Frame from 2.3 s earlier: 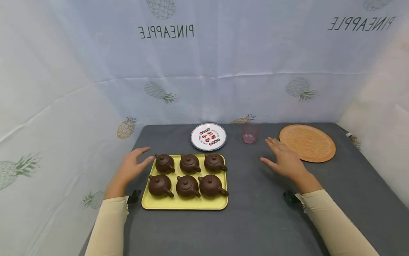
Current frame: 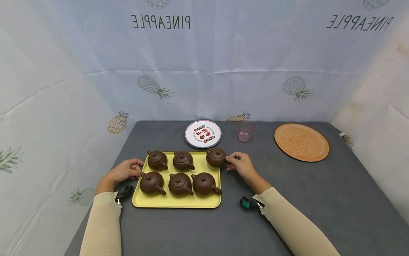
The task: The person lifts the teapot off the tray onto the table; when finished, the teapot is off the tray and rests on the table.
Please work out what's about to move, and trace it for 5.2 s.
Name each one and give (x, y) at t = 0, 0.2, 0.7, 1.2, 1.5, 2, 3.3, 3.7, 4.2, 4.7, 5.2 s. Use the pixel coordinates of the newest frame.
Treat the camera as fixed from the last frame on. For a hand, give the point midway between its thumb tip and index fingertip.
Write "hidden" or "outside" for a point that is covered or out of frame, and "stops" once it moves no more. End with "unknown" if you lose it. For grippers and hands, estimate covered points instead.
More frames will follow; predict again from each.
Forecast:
small brown clay teapot: (216, 157) (224, 156) (231, 157) stops
round brown clay teapot: (204, 184) (204, 184) (204, 184) (204, 184) (204, 184) (204, 184) (219, 167) (239, 151) (255, 149) (255, 153) (255, 153)
right hand: (227, 161) (234, 160) (242, 160) (241, 161) (243, 161) (220, 184) (231, 175) (253, 159) (268, 158) stops

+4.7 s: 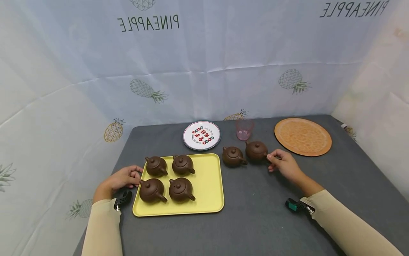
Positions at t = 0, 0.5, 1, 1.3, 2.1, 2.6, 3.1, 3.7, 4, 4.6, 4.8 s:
flat-lidded brown clay teapot: (181, 189) (181, 189) (181, 189) (181, 189) (181, 189) (181, 189) (181, 189) (187, 183) (197, 179) (219, 165) (231, 158)
right hand: (269, 159) (270, 159) (272, 154) (262, 152) (195, 183) (189, 199) (190, 200) (200, 190) (208, 185) (234, 171) (245, 164)

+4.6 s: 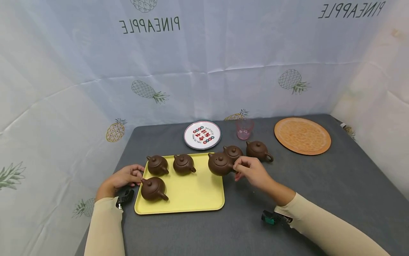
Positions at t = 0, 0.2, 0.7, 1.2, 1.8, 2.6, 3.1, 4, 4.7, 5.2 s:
flat-lidded brown clay teapot: (220, 164) (231, 157) (256, 149) (272, 148) (284, 150) (285, 154) stops
right hand: (235, 170) (245, 163) (271, 154) (289, 153) (300, 158) (302, 161) (302, 159) (259, 152) (206, 167) (192, 166)

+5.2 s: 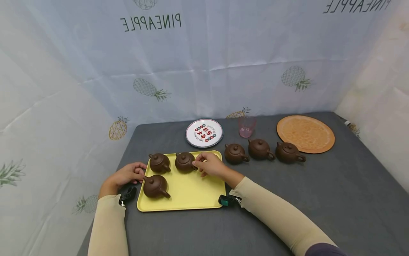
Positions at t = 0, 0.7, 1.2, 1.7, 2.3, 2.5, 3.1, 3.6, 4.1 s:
small brown clay teapot: (185, 162) (185, 162) (187, 160) (201, 159) (220, 167) (225, 169) (235, 175) (237, 178) (237, 179)
right hand: (194, 165) (191, 167) (196, 165) (211, 165) (233, 173) (238, 176) (248, 183) stops

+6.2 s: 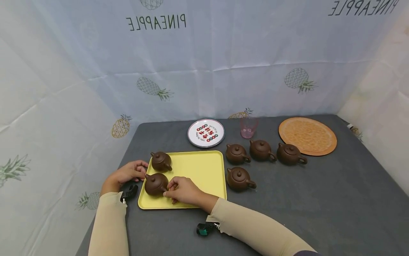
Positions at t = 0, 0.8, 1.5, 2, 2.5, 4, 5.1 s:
round brown clay teapot: (157, 184) (156, 184) (162, 183) (176, 176) (197, 171) (266, 172) (267, 178)
right hand: (164, 195) (161, 196) (170, 191) (186, 185) (209, 179) (283, 182) (283, 187)

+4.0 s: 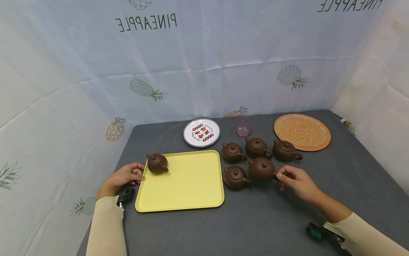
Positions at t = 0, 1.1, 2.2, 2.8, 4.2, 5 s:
right hand: (279, 179) (279, 183) (248, 170) (172, 175) (161, 170) (170, 169)

